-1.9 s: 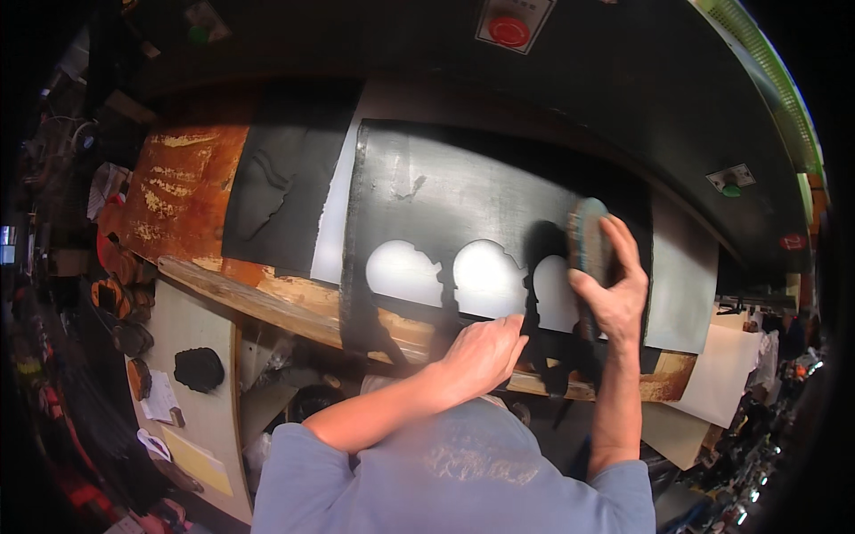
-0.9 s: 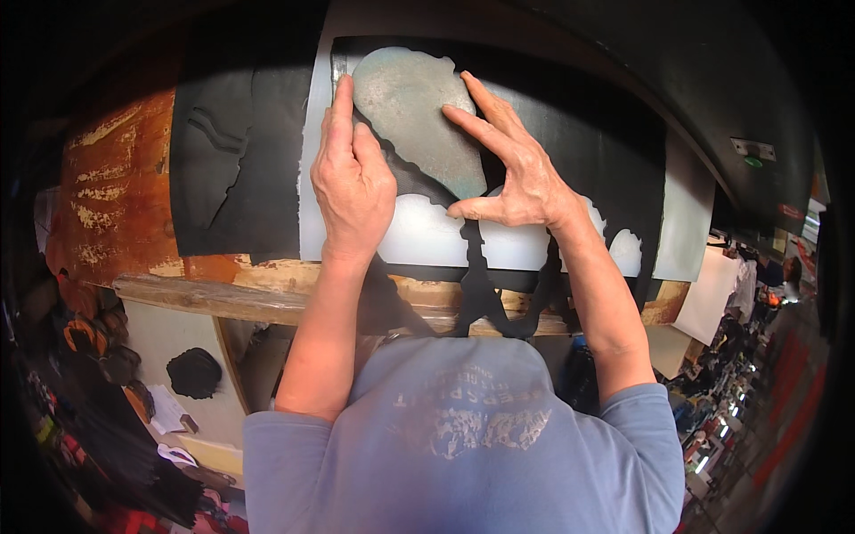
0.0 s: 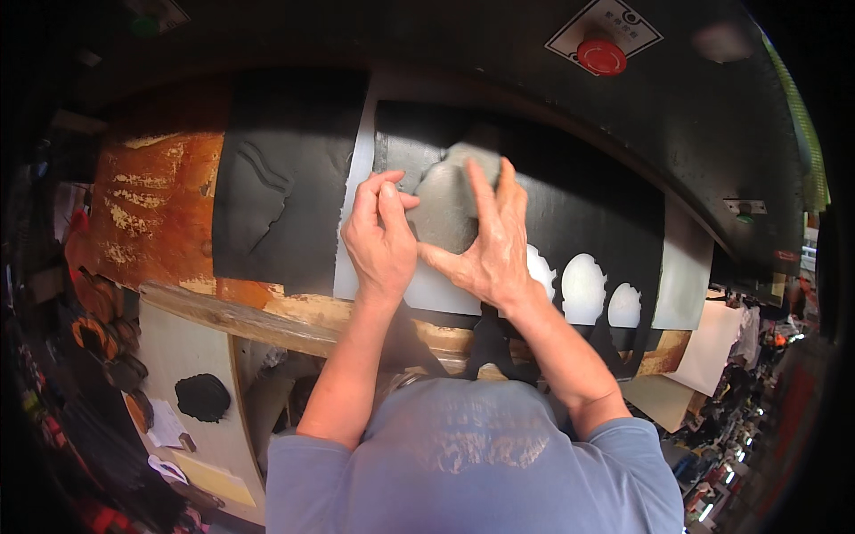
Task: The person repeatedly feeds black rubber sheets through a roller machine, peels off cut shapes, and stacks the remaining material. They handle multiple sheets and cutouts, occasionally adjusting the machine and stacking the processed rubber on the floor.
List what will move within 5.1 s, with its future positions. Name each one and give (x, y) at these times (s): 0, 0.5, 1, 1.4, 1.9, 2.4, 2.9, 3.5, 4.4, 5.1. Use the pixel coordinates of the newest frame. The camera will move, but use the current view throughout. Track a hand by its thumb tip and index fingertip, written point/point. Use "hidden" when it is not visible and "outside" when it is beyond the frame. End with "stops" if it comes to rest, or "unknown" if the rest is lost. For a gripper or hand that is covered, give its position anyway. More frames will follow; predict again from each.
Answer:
grey metal cutting die: (452, 198) (439, 182) (446, 192) hidden hidden hidden (428, 190) (528, 206) hidden hidden
black rubber sheet with cut-out holes: (541, 214) (541, 214) (545, 224) (549, 265) (531, 275) (541, 280) (550, 236) (550, 236) (532, 294) (529, 269)
wooden sliding tray with white cutting board: (427, 300) (427, 300) (461, 304) (483, 295) (489, 294) (484, 297) (472, 305) (472, 305) (516, 323) (503, 303)
left hand: (386, 185)/(396, 177) (388, 189)/(396, 169) (424, 291)/(432, 301) (459, 307)/(443, 314) (463, 275)/(443, 290) (466, 314)/(447, 335) (397, 214)/(388, 169) (402, 234)/(401, 196) (489, 328)/(499, 326) (503, 336)/(497, 335)
right hand: (429, 251)/(465, 170) (452, 254)/(465, 165) (550, 221)/(567, 193) (735, 264)/(720, 258) (596, 300)/(606, 307) (610, 322)/(621, 319) (424, 246)/(441, 170) (525, 259)/(541, 196) (628, 288)/(615, 300) (576, 286)/(588, 277)

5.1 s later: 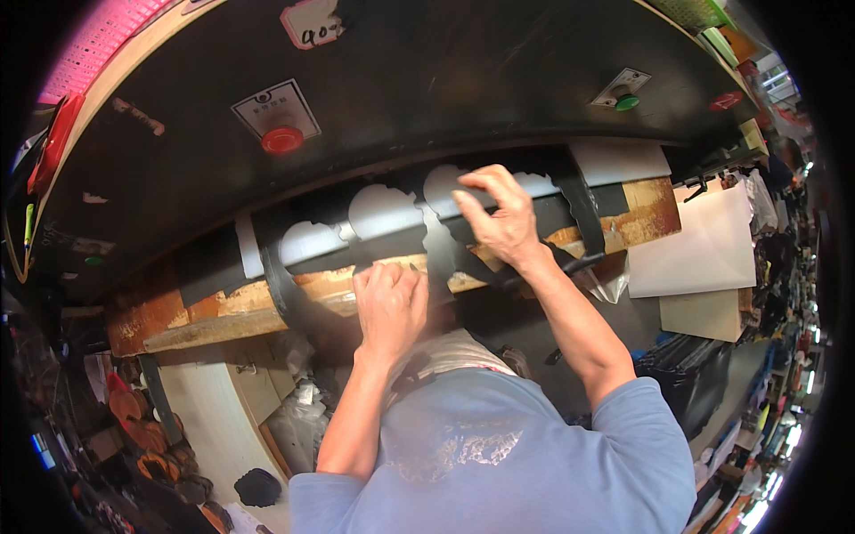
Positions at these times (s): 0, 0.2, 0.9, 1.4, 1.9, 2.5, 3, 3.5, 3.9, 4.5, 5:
grey metal cutting die: hidden hidden (450, 142) (453, 144) hidden hidden (464, 146) (502, 121) (525, 140) (538, 143) hidden
black rubber sheet with cut-out holes: (427, 214) (400, 194) (424, 194) (423, 192) (429, 219) (429, 241) (422, 190) (446, 181) (446, 181) (424, 201) (433, 236)
wooden sliding tray with white cutting board: (401, 247) (397, 247) (404, 251) (404, 249) (414, 258) (450, 250) (438, 244) (456, 246) (456, 246) (437, 246) (456, 243)
left hand: (422, 280)/(417, 282) (393, 269)/(395, 264) (355, 202)/(343, 172) (388, 287)/(391, 281) (393, 267)/(392, 264) (427, 244)/(415, 245) (412, 268)/(409, 257) (383, 204)/(372, 166) (380, 203)/(374, 173) (407, 270)/(400, 279) (409, 242)/(395, 254)
right hand: (459, 196)/(466, 183) (377, 190)/(395, 143) (466, 180)/(462, 130) (451, 173)/(463, 127) (612, 127)/(605, 134) (523, 210)/(532, 218) (477, 184)/(501, 140) (501, 173)/(518, 124) (512, 186)/(537, 143) (628, 79)/(621, 92) (571, 193)/(577, 210)

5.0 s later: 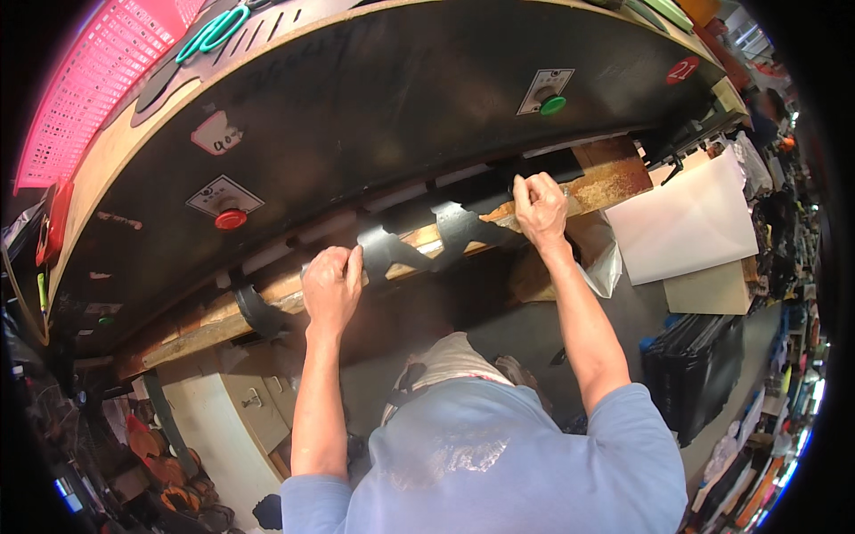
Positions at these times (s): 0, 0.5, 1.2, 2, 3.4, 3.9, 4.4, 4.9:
grey metal cutting die: hidden hidden (488, 220) (548, 217) stops
black rubber sheet with cut-out holes: (385, 243) (384, 247) (394, 295) (375, 303) (350, 276) (358, 324) (343, 321) (342, 315)
bunch of black rubber sole cutouts: hidden hidden hidden hidden (300, 326) (314, 346) (312, 334) (329, 375)
wooden sliding tray with white cutting board: (407, 247) (400, 255) (347, 380) stops
left hand: (359, 251)/(349, 264) (366, 262)/(356, 278) (294, 326)/(263, 315) (251, 303)/(260, 296) (264, 297)/(272, 295) (270, 299)/(276, 296) (293, 312)/(292, 294) (232, 279)/(247, 289)
right hand: (518, 180)/(527, 196) (517, 187)/(530, 201) (492, 252)/(503, 199) (366, 278)/(358, 245) (305, 340)/(284, 311) (314, 331)/(301, 323) (310, 314)/(299, 303) (346, 402)/(337, 391)

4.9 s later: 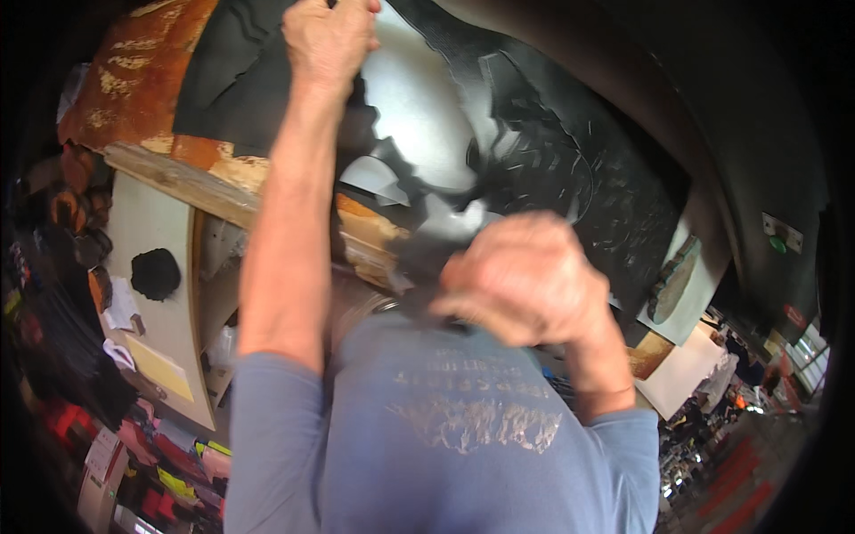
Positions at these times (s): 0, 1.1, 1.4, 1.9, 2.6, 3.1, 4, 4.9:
black rubber sheet with cut-out holes: (508, 167) (503, 145) (495, 133) (510, 166) (551, 158) (553, 184) (529, 193) (545, 187)
bunch of black rubber sole cutouts: (448, 240) (576, 203) (514, 147) (522, 173) (584, 182) (590, 182) (701, 302) (633, 228)
left hand: outside/(389, 5) (434, 111)/(426, 104) (478, 84)/(451, 68) (458, 79)/(467, 74) (514, 115)/(515, 122) (567, 118)/(561, 116) (538, 105)/(534, 105) (650, 183)/(633, 171)
right hand: (439, 298)/(450, 280) (564, 112)/(564, 111) (498, 75)/(502, 58) (513, 123)/(529, 110) (578, 136)/(588, 131) (578, 145)/(597, 111) (737, 312)/(741, 298) (646, 190)/(658, 182)

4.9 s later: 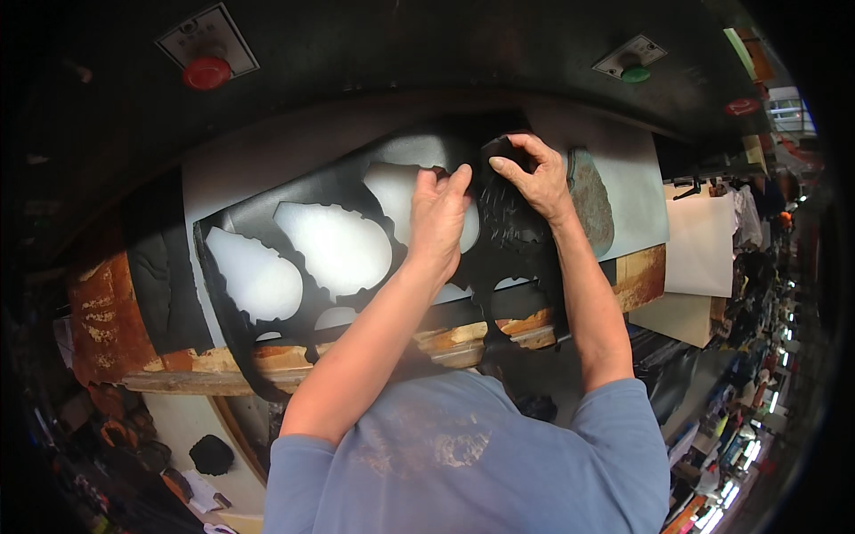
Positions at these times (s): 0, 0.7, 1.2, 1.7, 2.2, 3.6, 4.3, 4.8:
grey metal cutting die: (590, 200) (590, 200) (590, 200) (590, 200) (590, 200) hidden (587, 181) (605, 193)
black rubber sheet with cut-out holes: (401, 240) (401, 241) (398, 240) (396, 245) (391, 248) (391, 248) (391, 248) (397, 270)
bunch of black rubber sole cutouts: (510, 200) (516, 220) (516, 226) (598, 220) (474, 261) (216, 443) (209, 456) (209, 456)
left hand: (468, 165)/(456, 165) (466, 157)/(482, 149) (464, 159)/(486, 160) (457, 155)/(478, 158) (465, 268)/(457, 225) (214, 451)/(222, 461) (218, 342)/(205, 321) (207, 350)/(204, 341)
right hand: (492, 162)/(501, 143) (500, 203)/(511, 153) (504, 203)/(515, 164) (635, 222)/(654, 212) (486, 237)/(490, 181) (429, 186)/(429, 170) (552, 189)/(583, 162) (589, 217)/(617, 185)

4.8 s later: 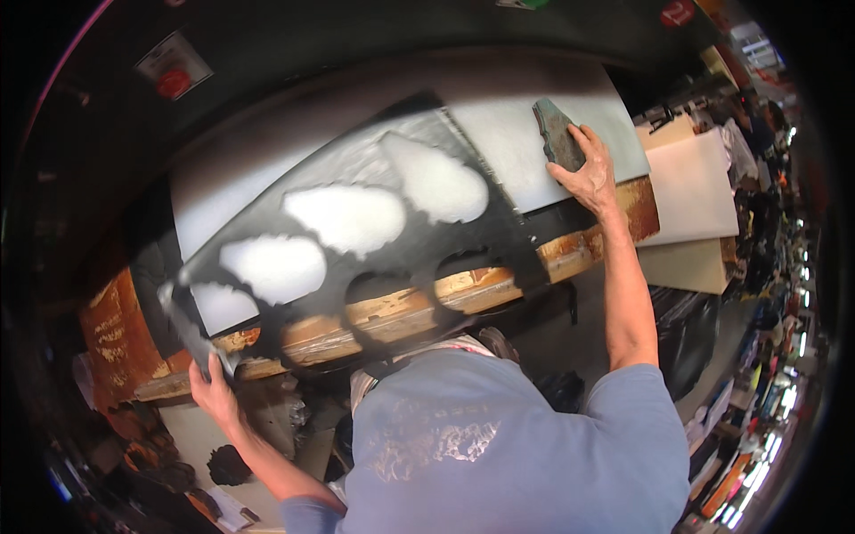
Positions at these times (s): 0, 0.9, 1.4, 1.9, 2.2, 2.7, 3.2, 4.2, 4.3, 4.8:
black rubber sheet with cut-out holes: (374, 254) (457, 336) (561, 423) (541, 487) (542, 474) (518, 431) (518, 431) (534, 456) (530, 470) (537, 436)
black scrap strip: hidden (577, 300) (577, 300) (577, 300) (577, 300) (577, 300) (559, 279) (583, 403) (586, 405) hidden
left hand: (208, 352)/(206, 346) (290, 250)/(303, 210) (607, 397)/(617, 378) (638, 463)/(640, 460) (619, 430)/(619, 421) (529, 322)/(530, 313) (529, 279)/(529, 274) (585, 409)/(585, 409) (576, 434)/(575, 435) (542, 356)/(536, 349)
right hand: (549, 164)/(571, 127) (572, 420)/(575, 410) outside/(589, 530) outside outside (512, 419)/(510, 419) (510, 395)/(512, 396) (560, 451)/(572, 449) (555, 465)/(568, 464) (574, 404)/(588, 402)

